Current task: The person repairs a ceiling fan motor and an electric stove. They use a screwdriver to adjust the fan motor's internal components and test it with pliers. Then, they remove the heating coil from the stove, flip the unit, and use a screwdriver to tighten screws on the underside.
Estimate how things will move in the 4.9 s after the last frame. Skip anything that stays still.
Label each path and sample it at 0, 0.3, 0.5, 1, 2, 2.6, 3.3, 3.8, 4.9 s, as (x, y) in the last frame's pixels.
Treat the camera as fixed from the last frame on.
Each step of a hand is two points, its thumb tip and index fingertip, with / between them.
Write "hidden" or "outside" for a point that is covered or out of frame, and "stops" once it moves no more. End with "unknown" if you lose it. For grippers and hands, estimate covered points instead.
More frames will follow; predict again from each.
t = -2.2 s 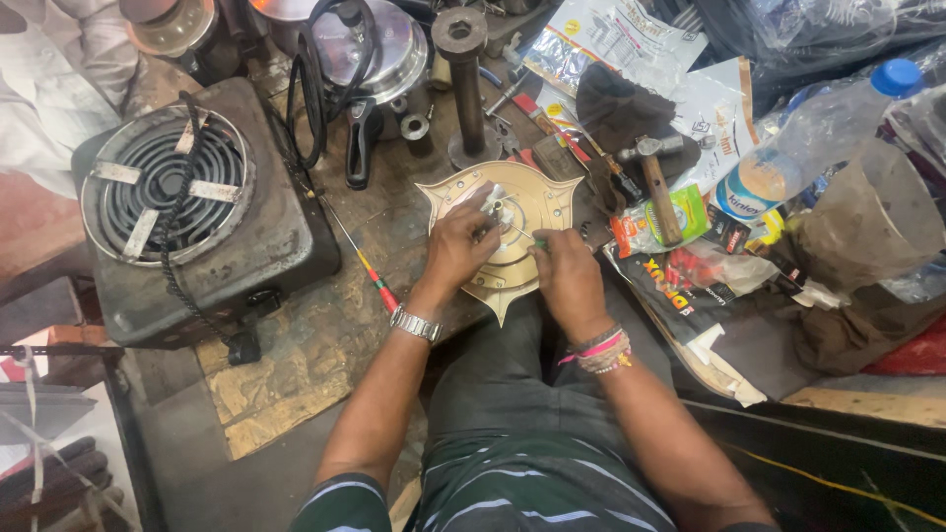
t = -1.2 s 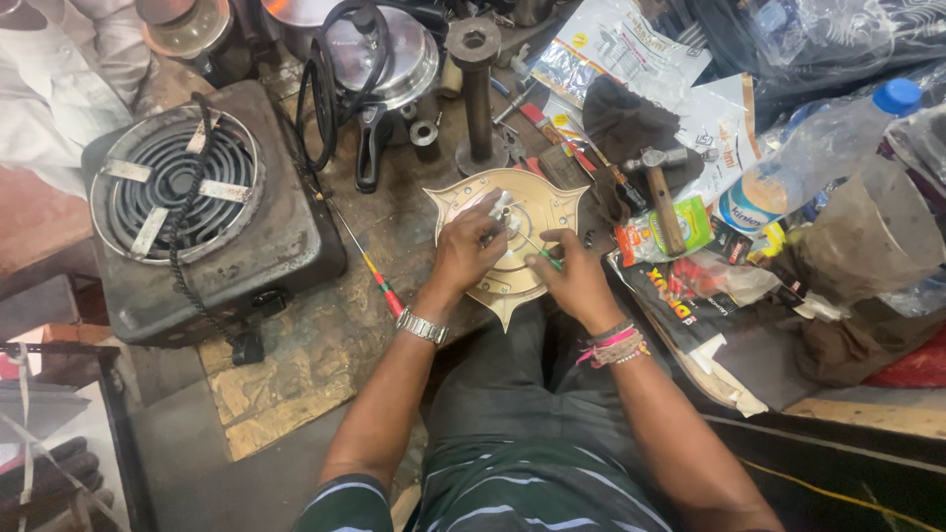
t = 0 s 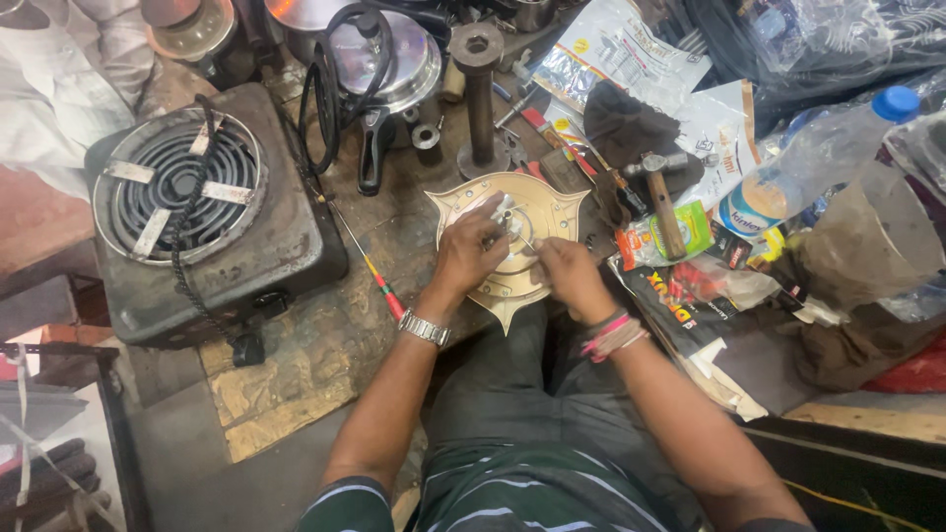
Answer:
small green-handled screwdriver: (537, 251) (542, 253) (536, 245) (541, 247) (568, 268) (543, 199) (516, 269) (511, 266) (538, 264)
left hand: (506, 239)/(499, 236) (506, 240)/(497, 237) (508, 240)/(498, 239) (506, 241)/(496, 237) (474, 220)/(470, 208) (448, 264)/(443, 253) (451, 253)/(453, 244) (461, 243)/(463, 232) (509, 263)/(510, 252)
right hand: (535, 245)/(527, 259) (533, 249)/(542, 244) (537, 244)/(534, 252) (539, 247)/(534, 245) (561, 273)/(569, 266) (519, 202)/(523, 201) (494, 264)/(494, 277) (486, 262)/(494, 257) (522, 263)/(526, 259)

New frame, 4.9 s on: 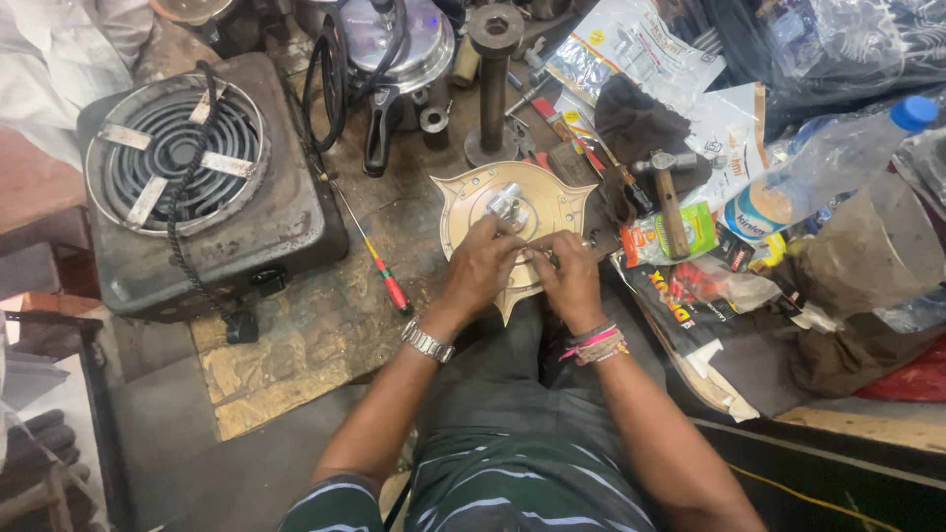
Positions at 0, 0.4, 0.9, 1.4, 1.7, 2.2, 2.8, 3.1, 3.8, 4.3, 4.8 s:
right hand: (531, 254)/(537, 250) (533, 255)/(531, 250) (533, 251)/(541, 247) (531, 258)/(539, 255) (535, 250)/(540, 244) (545, 249)/(551, 235) (543, 249)/(536, 251) (534, 256)/(542, 238) (546, 254)/(550, 234) (537, 248)/(536, 251) (542, 252)/(543, 242)

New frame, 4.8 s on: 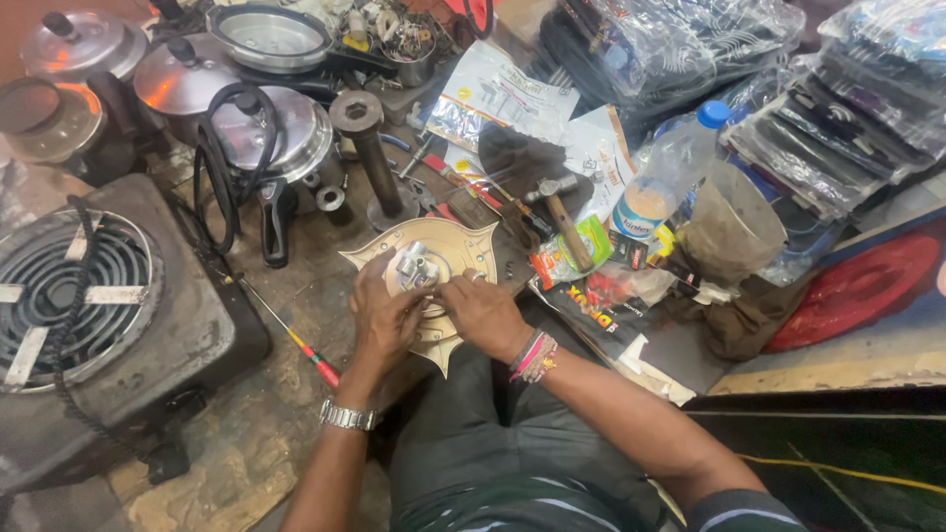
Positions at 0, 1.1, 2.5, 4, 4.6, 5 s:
small green-handled screwdriver: (445, 300) (519, 379) (464, 304) (465, 301) (460, 299) (469, 303)
right hand: (446, 306)/(443, 296) (499, 384)/(501, 385) (461, 313)/(460, 297) (451, 303)/(470, 289) (462, 308)/(455, 292) (457, 306)/(458, 293)

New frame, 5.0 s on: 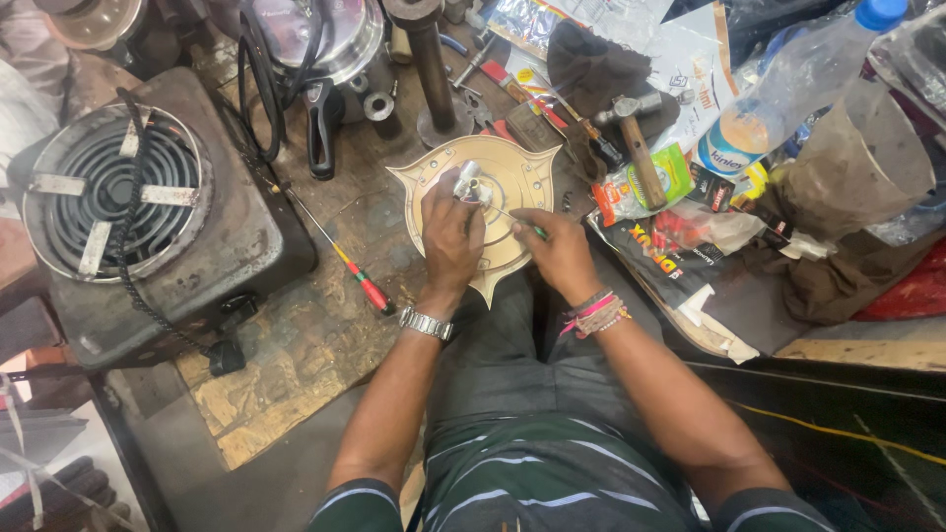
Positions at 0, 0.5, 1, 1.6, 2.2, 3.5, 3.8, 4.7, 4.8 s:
small green-handled screwdriver: (528, 225) (515, 218) (513, 215) (511, 217) (519, 229) (478, 230) (508, 232) (531, 225) (520, 236)
left hand: (479, 208)/(478, 189) (480, 206)/(478, 187) (477, 210)/(477, 187) (478, 210)/(479, 197) (480, 209)/(480, 198) (446, 242)/(444, 231) (473, 246)/(471, 238) (483, 222)/(481, 211) (480, 215)/(478, 208)
right hand: (515, 226)/(517, 212) (514, 227)/(515, 214) (514, 227)/(514, 211) (516, 211)/(506, 219) (516, 219)/(498, 225) (467, 236)/(467, 226) (483, 235)/(484, 235) (501, 234)/(501, 222) (492, 246)/(501, 231)

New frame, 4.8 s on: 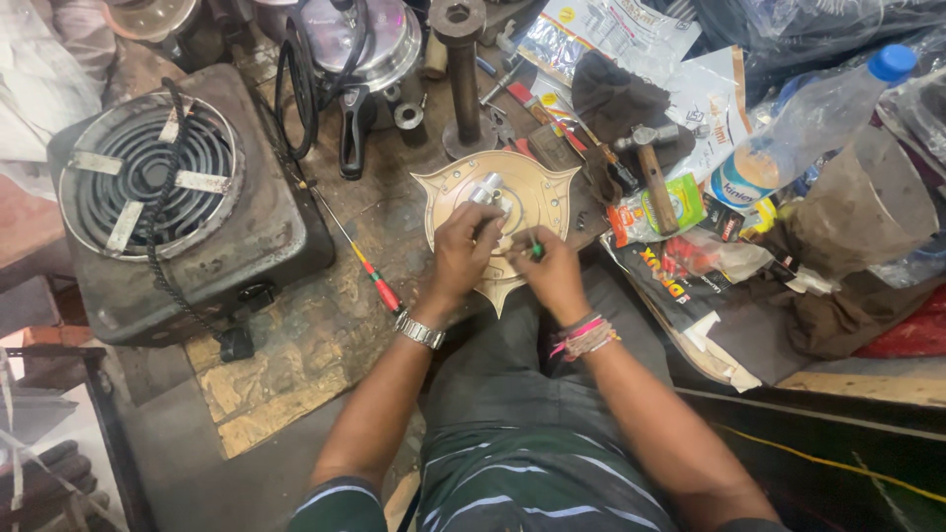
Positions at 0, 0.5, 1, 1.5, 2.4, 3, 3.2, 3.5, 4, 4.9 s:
small green-handled screwdriver: (535, 247) (533, 246) (547, 220) (549, 221) (539, 238) (534, 248) hidden hidden hidden (520, 237)
left hand: (500, 222)/(499, 214) (503, 222)/(502, 214) (509, 231)/(510, 222) (510, 235)/(507, 229) (511, 235)/(508, 232) (506, 236)/(509, 229) (507, 237)/(507, 229) (508, 239)/(507, 231) (507, 241)/(508, 234) (493, 241)/(498, 223)
right hand: (508, 255)/(517, 241) (513, 241)/(515, 236) (527, 233)/(525, 221) (520, 232)/(523, 224) (536, 242)/(522, 223) (527, 231)/(521, 238) (528, 236)/(532, 218) (532, 243)/(521, 227) (525, 241)/(527, 226) (520, 243)/(522, 228)

